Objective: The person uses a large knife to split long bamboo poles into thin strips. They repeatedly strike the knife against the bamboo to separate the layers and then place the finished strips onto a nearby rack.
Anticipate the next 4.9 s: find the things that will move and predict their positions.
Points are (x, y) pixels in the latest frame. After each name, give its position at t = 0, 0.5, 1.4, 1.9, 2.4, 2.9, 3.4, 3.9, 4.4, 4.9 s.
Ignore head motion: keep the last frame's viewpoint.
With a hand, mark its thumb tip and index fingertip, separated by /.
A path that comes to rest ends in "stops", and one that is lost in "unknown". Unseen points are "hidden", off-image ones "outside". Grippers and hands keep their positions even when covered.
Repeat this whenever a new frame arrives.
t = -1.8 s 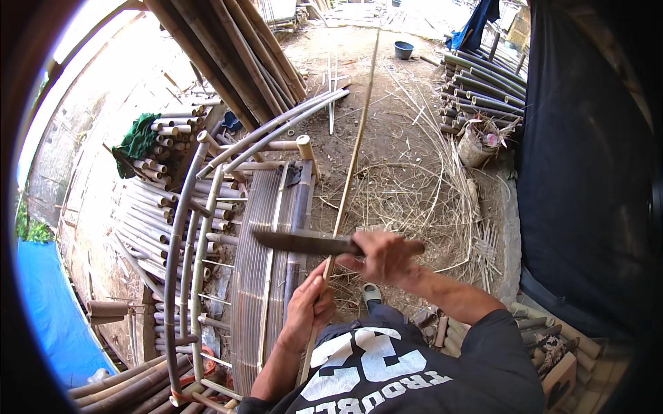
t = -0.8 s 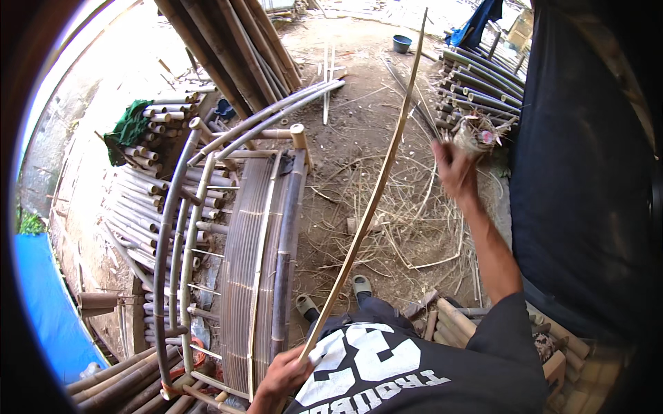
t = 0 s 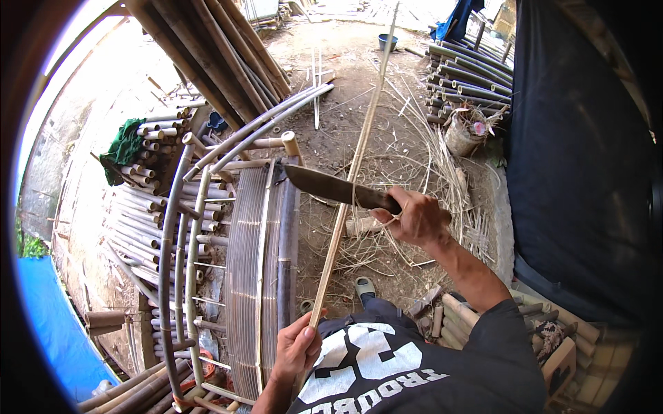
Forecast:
large knife with wooden handle: (360, 196) (421, 113) (332, 210) (361, 163) (421, 97) (336, 236) (388, 168) (423, 138) (391, 174) (468, 117)
thin bamboo strip: (344, 207) (373, 209) (333, 183) (342, 192) (377, 211) (328, 211) (357, 217) (370, 233) (361, 217) (372, 244)
left hand: (310, 327)/(323, 312) (293, 380)/(309, 369) (324, 232)/(339, 233) (315, 303)/(328, 306) (297, 370)/(308, 369) (323, 262)/(327, 255) (312, 339)/(315, 329) (290, 377)/(294, 376) (290, 352)/(292, 371) (279, 382)/(284, 384)
right hand: (377, 211)/(395, 203) (428, 137)/(438, 149) (347, 227)/(366, 204) (370, 180)/(392, 181) (434, 122)/(439, 139) (341, 248)/(366, 236) (395, 183)/(411, 186) (431, 148)/(443, 156) (401, 187)/(413, 188) (469, 128)/(473, 143)

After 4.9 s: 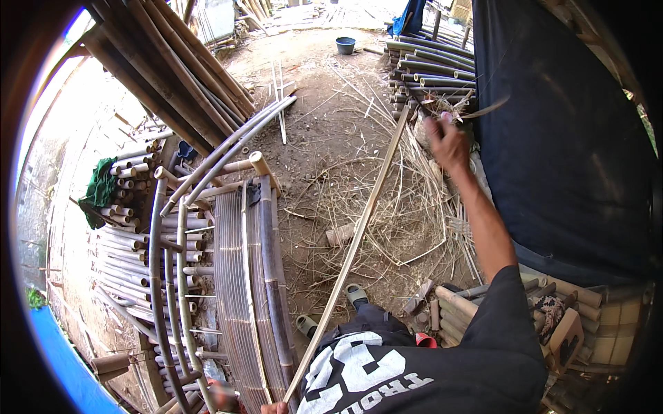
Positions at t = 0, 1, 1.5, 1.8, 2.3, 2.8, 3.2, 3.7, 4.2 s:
large knife with wooden handle: (426, 111) (330, 160) (296, 281) (298, 300) (317, 248) (310, 249) (360, 155) (379, 138) (423, 88)
thin bamboo strip: (350, 254) (311, 267) (286, 262) (289, 271) (301, 273) (308, 270) (329, 252) (343, 238) (349, 237)
left hand: (284, 401)/(290, 402) (305, 352)/(318, 342) (295, 305)/(298, 298) (296, 307)/(301, 305) (303, 319)/(304, 307) (311, 332)/(308, 316) (299, 377)/(301, 369) (278, 392)/(277, 398) (275, 390)/(275, 393)
right hand: (428, 123)/(435, 136) (324, 165)/(332, 179) (307, 294)/(326, 273) (311, 309)/(325, 285) (324, 261)/(344, 248) (323, 256)/(343, 244) (367, 168)/(389, 171) (388, 148)/(407, 147) (430, 101)/(443, 102)

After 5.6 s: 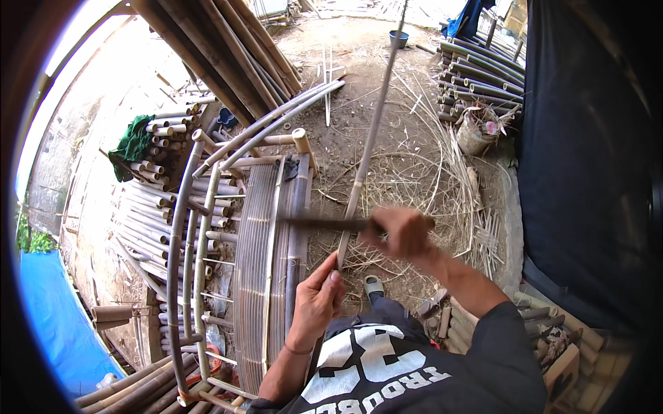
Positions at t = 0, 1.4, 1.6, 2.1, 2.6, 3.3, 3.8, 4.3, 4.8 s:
large knife with wooden handle: (352, 225) (368, 203) (397, 146) (411, 128) (471, 112) (427, 131) (376, 222) (401, 172) (369, 171)
thin bamboo strip: (345, 238) (366, 188) (370, 209) (366, 244) (365, 259) (370, 258) (356, 246) (385, 266) (345, 274)
left hand: (338, 274)/(339, 254) (358, 213)/(366, 198) (360, 240)/(366, 221) (350, 284)/(358, 267) (339, 320)/(345, 305) (355, 323)/(355, 308) (351, 254)/(358, 243) (376, 313)/(380, 301) (333, 333)/(346, 326)
right hand: (365, 223)/(381, 217) (389, 203)/(407, 179) (403, 175)/(418, 172) (417, 168)/(426, 167) (472, 112)/(471, 127) (436, 139)/(438, 156) (387, 230)/(397, 215) (411, 186)/(418, 184) (382, 185)/(392, 188)

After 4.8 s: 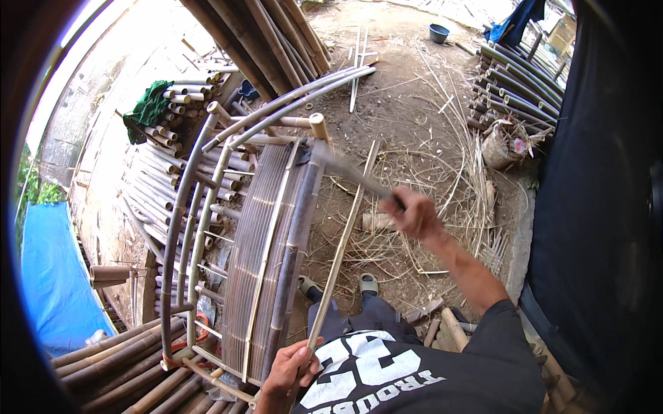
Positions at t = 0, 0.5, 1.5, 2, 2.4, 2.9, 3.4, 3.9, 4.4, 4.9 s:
large knife with wooden handle: (373, 185) (316, 148) (244, 197) (254, 168) (242, 176) (234, 256) (223, 243) (228, 243) (242, 254) (241, 204)
thin bamboo strip: (328, 290) (259, 268) (231, 238) (222, 229) (217, 244) (226, 291) (231, 302) (233, 302) (310, 257) (310, 257)
left hand: (305, 347)/(320, 341) (232, 330)/(249, 329) (212, 309)/(219, 317) (185, 278)/(186, 282) (205, 277)/(206, 284) (218, 297)/(212, 304) (219, 326)/(220, 333) (221, 326)/(223, 333) (228, 329)/(228, 336) (243, 273)/(232, 274)
right hand: (383, 205)/(396, 206) (312, 142)/(331, 155) (242, 202)/(247, 206) (251, 171)/(256, 175) (241, 182)/(244, 177) (237, 252)/(232, 253) (227, 244)/(227, 244) (231, 243)/(231, 243) (247, 248)/(239, 250) (247, 208)/(239, 200)

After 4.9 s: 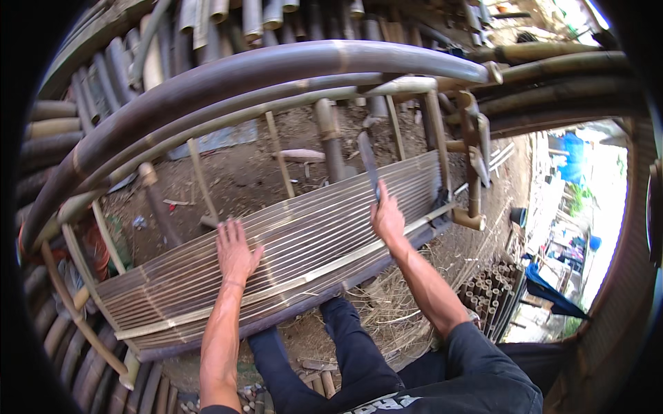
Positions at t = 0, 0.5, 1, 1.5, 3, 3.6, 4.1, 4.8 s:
large knife with wooden handle: (376, 186) (422, 198) (415, 313) (427, 358) outside outside outside outside
wider bamboo slat: (300, 279) (300, 279) (313, 260) (379, 256) (534, 373) (480, 395) (468, 399) (473, 394)
left hand: (257, 248)/(234, 221) (285, 273)/(271, 255) (304, 293)/(306, 282) (329, 398)/(332, 383) unknown
right hand: (375, 204)/(382, 181) (420, 217)/(427, 201) (414, 311)/(409, 305) (424, 364)/(423, 348) outside outside outside outside

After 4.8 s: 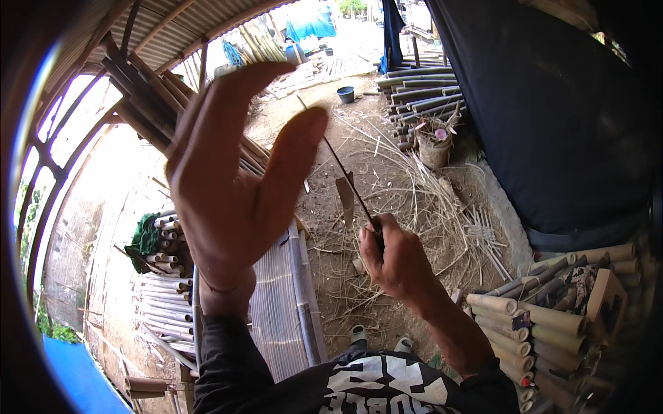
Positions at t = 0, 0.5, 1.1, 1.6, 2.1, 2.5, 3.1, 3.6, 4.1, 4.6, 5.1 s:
large knife with wooden handle: (354, 191) (360, 196) (379, 156) (303, 180) (257, 199) (262, 196) (310, 192) (345, 213) (371, 237) (384, 290) (382, 288)
wider bamboo slat: (346, 199) (342, 203) (353, 166) (292, 161) (266, 179) (264, 180) (296, 146) (314, 158) (336, 171) (346, 167) (358, 207)
left hand: (350, 131)/(324, 95) (427, 142)/(406, 114) (361, 128)/(361, 120) (286, 147)/(279, 134) (243, 171)/(232, 175) (241, 181)/(232, 188) (280, 151)/(255, 115) (320, 129)/(321, 129) (349, 128)/(345, 135) (352, 135)/(350, 138) (372, 219)/(372, 220)
right hand: (361, 234)/(372, 235) (360, 218)/(370, 223) (381, 177)/(398, 182) (300, 209)/(314, 206) (266, 229)/(277, 225) (256, 224)/(260, 226) (310, 211)/(322, 209) (341, 224)/(355, 227) (367, 247)/(381, 249) (381, 298)/(389, 305) (375, 292)/(383, 300)

